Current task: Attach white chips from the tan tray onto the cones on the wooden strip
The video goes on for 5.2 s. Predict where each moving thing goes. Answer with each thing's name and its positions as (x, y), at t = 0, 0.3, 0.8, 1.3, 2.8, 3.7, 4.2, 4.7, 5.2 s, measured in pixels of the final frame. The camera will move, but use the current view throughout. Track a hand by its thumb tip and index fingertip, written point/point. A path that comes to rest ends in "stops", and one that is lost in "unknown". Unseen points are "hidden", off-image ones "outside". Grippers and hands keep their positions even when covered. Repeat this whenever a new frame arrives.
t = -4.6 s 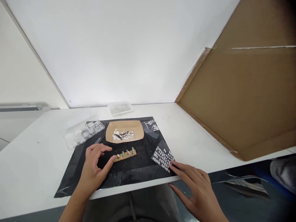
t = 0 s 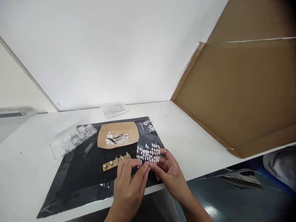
clear sheet of white adhesive tabs: (148, 150) (149, 151) (148, 153) (146, 152) (160, 148) stops
small white adhesive tab: hidden hidden hidden (148, 165) (127, 174) (117, 174) (117, 175) (106, 164) (104, 160)
left hand: (144, 170)/(148, 163) (144, 168)/(148, 164) (144, 169)/(148, 166) (143, 166)/(147, 165) (121, 172)/(127, 173) (114, 173)/(120, 178) (114, 173)/(121, 175) (104, 171)/(102, 161) (104, 167)/(106, 168)
right hand: (151, 162)/(155, 154) (152, 161)/(155, 154) (151, 161)/(155, 154) (152, 162)/(156, 154) (129, 178)/(129, 174) (119, 175)/(117, 176) (120, 175)/(117, 175) (110, 163)/(108, 165) (109, 157)/(109, 158)

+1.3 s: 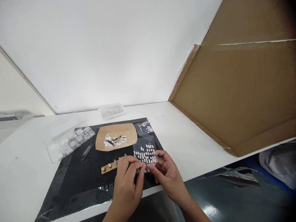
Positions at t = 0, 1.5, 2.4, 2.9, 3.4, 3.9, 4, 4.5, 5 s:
clear sheet of white adhesive tabs: (145, 153) (159, 149) stops
small white adhesive tab: (146, 166) (125, 176) (115, 177) (115, 177) (104, 167) (102, 163) (102, 162) (104, 167) (104, 167)
left hand: (141, 168)/(145, 166) (119, 175)/(125, 175) (112, 176)/(118, 181) (112, 176)/(119, 177) (102, 174)/(100, 164) (102, 169)/(104, 170) (102, 170)/(104, 170) (103, 170)/(107, 171) (103, 170)/(107, 170)
right hand: (150, 163)/(154, 155) (127, 180)/(127, 177) (117, 178)/(115, 179) (118, 178)/(114, 178) (108, 166)/(106, 168) (107, 159)/(107, 161) (107, 159)/(107, 160) (105, 164)/(106, 165) (104, 164)/(106, 166)

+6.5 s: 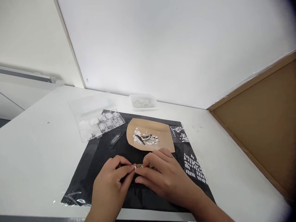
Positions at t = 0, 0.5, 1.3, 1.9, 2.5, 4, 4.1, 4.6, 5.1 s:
wooden strip with cones: (144, 166) (146, 165) (147, 165) (146, 171) (145, 173) (148, 172) stops
small white adhesive tab: (135, 167) (134, 166) (135, 167) (132, 167) (119, 157) (155, 135) (155, 137) (157, 139) (159, 141)
left hand: (133, 168)/(136, 170) (134, 169)/(135, 168) (134, 170)/(134, 169) (132, 170)/(133, 167) (121, 164)/(119, 157) (159, 138)/(155, 140) (160, 140)/(154, 142) (154, 140)/(155, 134) (155, 141)/(161, 141)
right hand: (138, 176)/(138, 170) (193, 166)/(188, 162) (187, 166)/(188, 146) (176, 173)/(173, 164) (154, 188)/(158, 165) (156, 141)/(155, 138) (158, 142)/(156, 140) (164, 143)/(161, 144) (162, 145)/(160, 144)

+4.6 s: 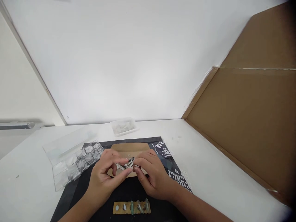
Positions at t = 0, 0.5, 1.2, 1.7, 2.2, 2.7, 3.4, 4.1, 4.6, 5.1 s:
small white adhesive tab: (131, 165) (133, 166) (133, 166) (132, 167) (134, 174) (134, 176) (131, 171) (133, 174) (134, 168) (133, 168)
left hand: (129, 166)/(128, 160) (129, 167)/(133, 166) (130, 166)/(133, 167) (127, 168)/(132, 171) (130, 175)/(133, 174) (130, 177)/(135, 177) (126, 171)/(130, 172) (126, 175)/(132, 175) (126, 171)/(134, 169) (127, 169)/(134, 167)
right hand: (137, 168)/(135, 169) (137, 169)/(135, 169) (137, 170)/(136, 171) (137, 171)/(134, 172) (137, 174)/(136, 174) (138, 174)/(137, 176) (136, 175)/(136, 175) (137, 178)/(133, 177) (139, 171)/(135, 172) (139, 169)/(134, 171)

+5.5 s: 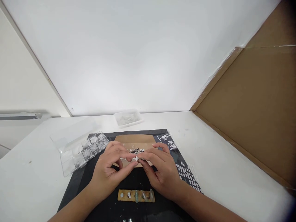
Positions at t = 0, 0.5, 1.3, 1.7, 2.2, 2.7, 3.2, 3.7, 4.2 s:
left hand: (134, 161)/(137, 157) (135, 163)/(137, 160) (133, 159)/(136, 158) (131, 158)/(135, 156) (130, 156)/(133, 159) (130, 157)/(133, 159) stops
right hand: (142, 158)/(138, 159) (141, 159)/(138, 159) (139, 165)/(136, 161) (137, 163)/(136, 161) (137, 161)/(136, 160) (136, 162)/(136, 162) stops

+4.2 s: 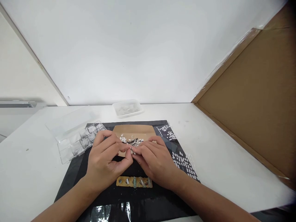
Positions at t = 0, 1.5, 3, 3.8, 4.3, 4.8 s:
small white adhesive tab: (131, 148) (131, 147) (141, 142) (126, 173) (119, 184) hidden
left hand: (128, 146)/(131, 149) (127, 149)/(130, 148) (118, 134)/(121, 137) (120, 136)/(125, 134) (118, 135)/(123, 137) (117, 136)/(123, 135)
right hand: (134, 152)/(133, 151) (137, 150)/(131, 147) (143, 143)/(138, 141) (129, 173)/(126, 172) (115, 188)/(119, 184) (115, 190)/(120, 185)

